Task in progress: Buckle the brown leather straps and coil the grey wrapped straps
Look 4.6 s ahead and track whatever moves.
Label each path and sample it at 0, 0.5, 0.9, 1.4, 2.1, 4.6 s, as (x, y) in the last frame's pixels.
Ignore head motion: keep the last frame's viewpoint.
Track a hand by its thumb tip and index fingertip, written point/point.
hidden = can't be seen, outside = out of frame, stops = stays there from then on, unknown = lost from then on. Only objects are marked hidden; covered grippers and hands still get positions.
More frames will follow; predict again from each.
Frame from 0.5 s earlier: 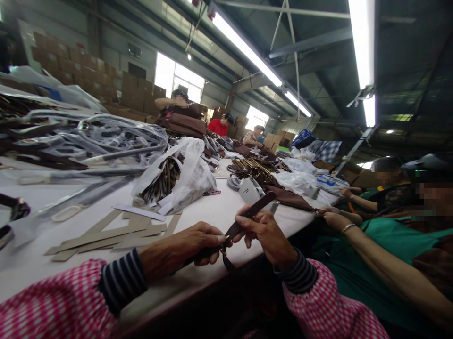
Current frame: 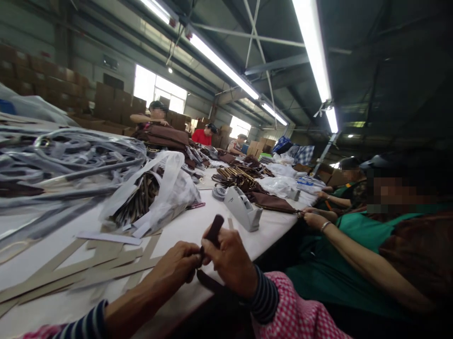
left hand: (207, 256)/(201, 269) (207, 258)/(205, 254) (206, 259)/(206, 248) (208, 260)/(208, 246) (213, 260)/(217, 250) outside
right hand: (203, 240)/(203, 246) (225, 236)/(226, 234) (235, 219)/(228, 250) (215, 237)/(218, 252) (213, 235)/(211, 250) outside

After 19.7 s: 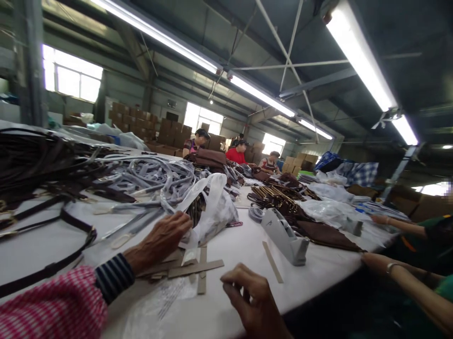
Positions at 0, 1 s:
right hand: (223, 285)/(217, 289) (211, 225)/(208, 219)

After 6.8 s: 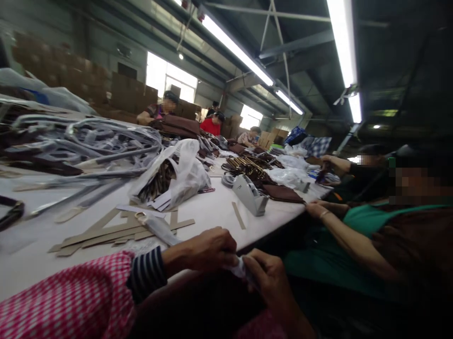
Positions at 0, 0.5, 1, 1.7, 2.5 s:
grey plastic-wrapped strap: (239, 267) (241, 239) (249, 238) (260, 235) (279, 215)
left hand: (240, 266)/(225, 269) (203, 225)/(189, 229) (205, 226)/(195, 228) (222, 220)/(208, 227) (248, 229)/(241, 249)
right hand: (245, 257)/(248, 279) (284, 244)/(293, 264) (293, 251)/(298, 264) (300, 249)/(301, 258) (323, 197)/(316, 194)

